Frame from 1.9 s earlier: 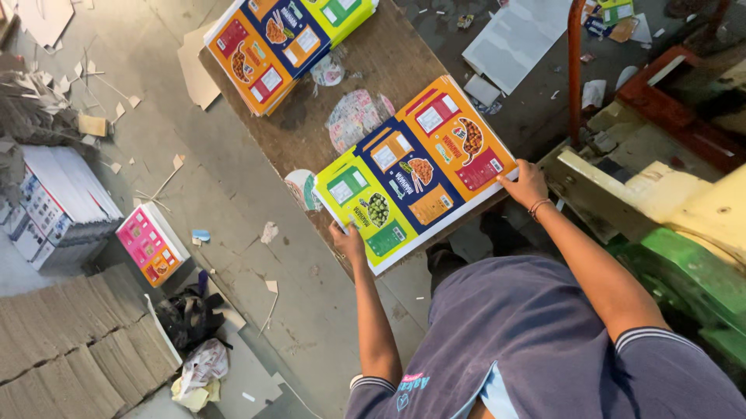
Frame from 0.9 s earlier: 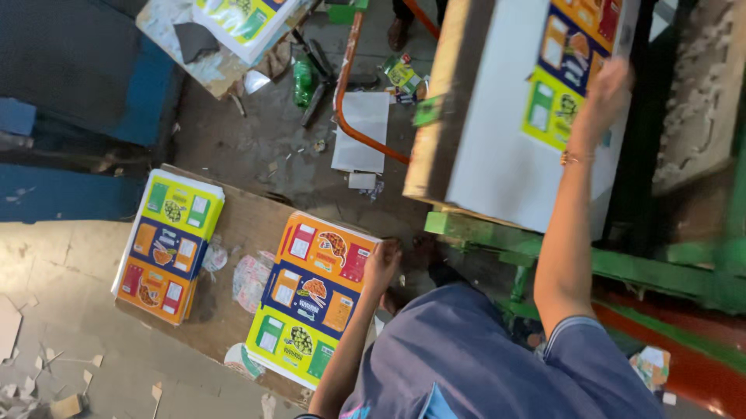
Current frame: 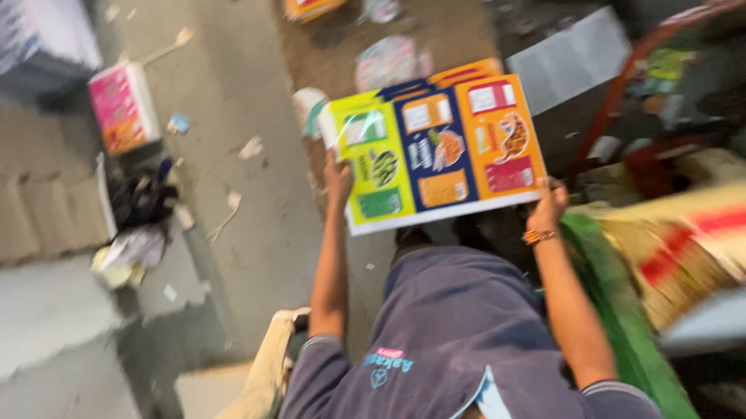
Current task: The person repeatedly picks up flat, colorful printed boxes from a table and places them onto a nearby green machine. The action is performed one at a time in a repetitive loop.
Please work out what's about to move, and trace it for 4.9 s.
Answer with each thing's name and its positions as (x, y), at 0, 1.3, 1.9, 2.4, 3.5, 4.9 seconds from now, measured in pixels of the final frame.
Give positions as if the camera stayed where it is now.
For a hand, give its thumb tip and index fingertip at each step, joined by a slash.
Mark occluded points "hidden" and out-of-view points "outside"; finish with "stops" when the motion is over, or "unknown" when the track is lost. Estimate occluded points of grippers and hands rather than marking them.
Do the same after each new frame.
green, navy and orange printed sheet: (435, 151) (422, 140) (422, 143) (422, 145) (428, 150) hidden
left hand: (351, 151)/(332, 130) (362, 212)/(343, 200) (360, 211)/(346, 206) (362, 209)/(348, 207) (514, 221)/(518, 208) (341, 149)/(329, 138)
right hand: (544, 165)/(550, 164) (493, 184)/(516, 151) (489, 184)/(513, 163) (490, 186)/(516, 157) outside (517, 164)/(524, 161)

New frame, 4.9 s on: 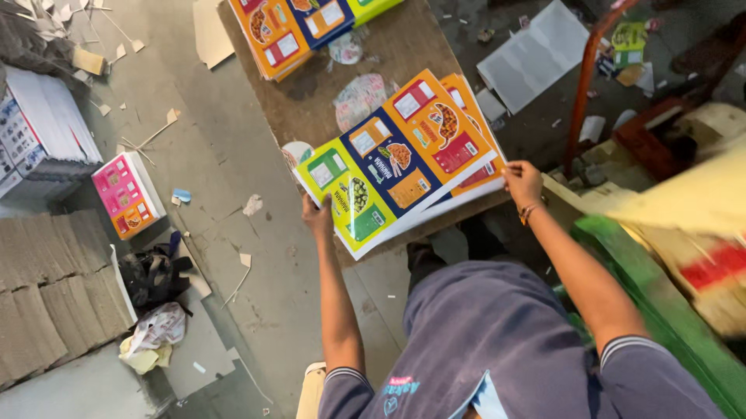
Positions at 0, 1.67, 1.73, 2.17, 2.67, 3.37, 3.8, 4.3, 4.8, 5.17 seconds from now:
green, navy and orange printed sheet: (394, 163) (418, 160) (418, 160) hidden hidden hidden hidden hidden hidden hidden
green, navy and orange printed sheet: hidden (693, 155) (613, 122) (447, 171) (414, 169) (402, 163) (386, 166) (386, 166) hidden hidden
green, navy and orange printed sheet: hidden outside outside hidden hidden hidden outside (562, 142) (406, 169) (408, 164)
left hand: (329, 184)/(315, 178) (493, 185)/(505, 168) (503, 176)/(504, 159) (366, 183)/(353, 172) (345, 194)/(310, 188) (371, 241)/(339, 214) (406, 216)/(380, 191) (465, 154)/(448, 136) (338, 179)/(305, 173) (382, 227)/(329, 216)
right hand: (496, 157)/(502, 152) (613, 170)/(613, 182) (588, 188)/(570, 183) (559, 204)/(559, 197) (503, 172)/(516, 161) (481, 179)/(507, 149) outside (559, 217)/(541, 212) (494, 162)/(503, 158) (479, 188)/(498, 163)

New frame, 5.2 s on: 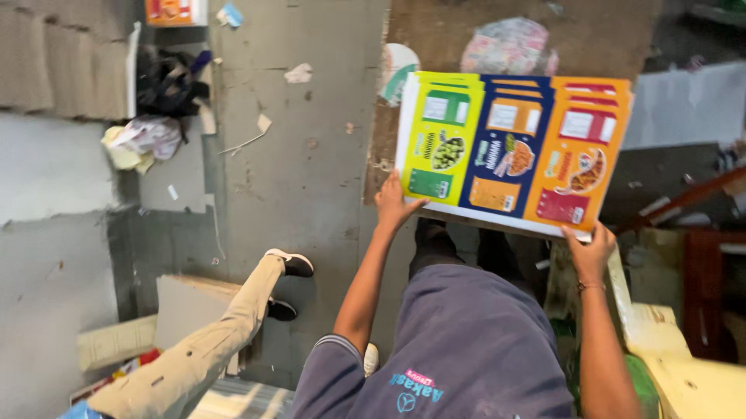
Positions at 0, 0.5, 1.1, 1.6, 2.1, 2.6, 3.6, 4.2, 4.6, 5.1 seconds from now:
green, navy and orange printed sheet: hidden hidden outside (615, 200) (511, 153) (512, 153) (523, 161) hidden hidden hidden
green, navy and orange printed sheet: hidden hidden hidden hidden hidden hidden outside (575, 229) (536, 179) (538, 169)
left hand: (439, 196)/(394, 151) (414, 196)/(398, 152) (607, 280)/(614, 257) (524, 161)/(518, 122) (436, 127)/(411, 97) (511, 115)/(513, 66) (632, 299)/(645, 272) (439, 151)/(423, 117) (429, 140)/(395, 106) (415, 206)/(403, 163)
right hand: (556, 217)/(593, 206) (562, 224)/(597, 210) outside (628, 324)/(604, 306) (590, 221)/(603, 220) (540, 232)/(546, 244) outside (616, 270)/(610, 256) (593, 203)/(611, 201) (563, 229)/(596, 216)

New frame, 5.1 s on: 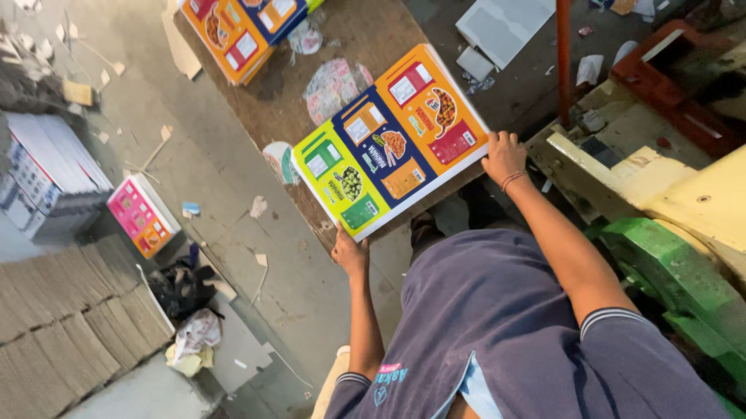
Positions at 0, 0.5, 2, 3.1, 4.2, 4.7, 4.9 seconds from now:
green, navy and orange printed sheet: (386, 144) (422, 144) hidden hidden hidden hidden hidden
green, navy and orange printed sheet: hidden hidden (398, 149) (345, 154) stops
green, navy and orange printed sheet: hidden hidden hidden hidden (387, 100) (399, 146) (395, 147)
left hand: (370, 231)/(331, 211) (363, 238)/(331, 215) (313, 187)/(280, 183) (547, 166)/(542, 139) (352, 199)/(372, 182) (396, 227)/(373, 209) (380, 223)/(360, 208)
right hand: (480, 156)/(489, 128) (531, 213)/(542, 175) (484, 109)/(499, 99) unknown

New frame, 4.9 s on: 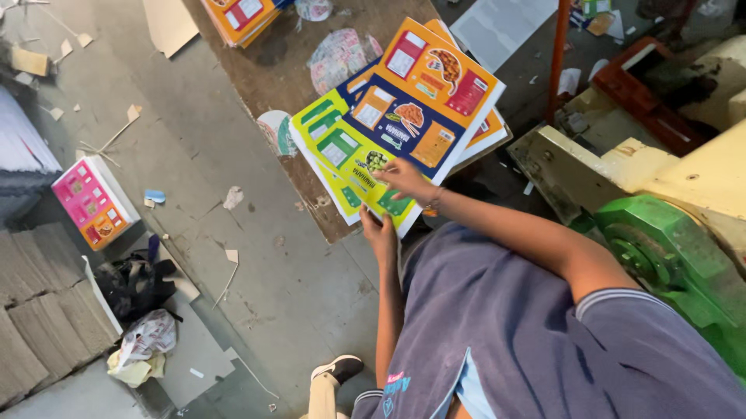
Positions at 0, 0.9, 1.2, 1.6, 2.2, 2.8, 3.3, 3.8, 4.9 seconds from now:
green, navy and orange printed sheet: (406, 126) (396, 130) (391, 119) (393, 127) (393, 127) (393, 127) (393, 127) hidden hidden
green, navy and orange printed sheet: hidden hidden hidden hidden hidden hidden outside (428, 106) (396, 115)
left hand: (381, 208)/(360, 192) (369, 205)/(319, 188) (368, 219)/(330, 186) (372, 214)/(326, 187) (475, 165)/(474, 141) (485, 156)/(486, 136) (543, 126)/(540, 115) (331, 147)/(315, 135) (347, 148)/(311, 143)
right hand: (367, 168)/(377, 160) (478, 155)/(493, 105) (479, 138)/(486, 99) (480, 148)/(483, 105) (507, 197)/(520, 172) outside (605, 127)/(593, 116) (531, 128)/(527, 123) (503, 133)/(514, 123)

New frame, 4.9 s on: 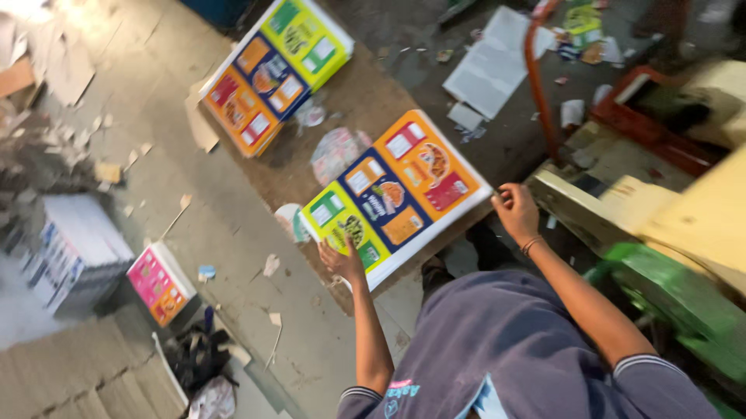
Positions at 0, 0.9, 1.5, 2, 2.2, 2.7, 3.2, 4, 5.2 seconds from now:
green, navy and orange printed sheet: hidden (653, 111) (392, 194) (389, 198) stops
left hand: (354, 227)/(322, 228) (498, 185)/(493, 170) (347, 242)/(331, 238) (341, 237)/(318, 234) (347, 245)/(312, 245) (368, 234)/(336, 230) (540, 195)/(533, 173) (378, 279)/(340, 271) (367, 271)/(333, 258)
right hand: (490, 195)/(499, 185) (562, 167)/(574, 147) (493, 194)/(497, 195) (454, 187)/(478, 154) (461, 197)/(479, 166) (650, 278)/(664, 230) (577, 204)/(570, 193) (474, 190)/(477, 175) (641, 244)/(665, 219)

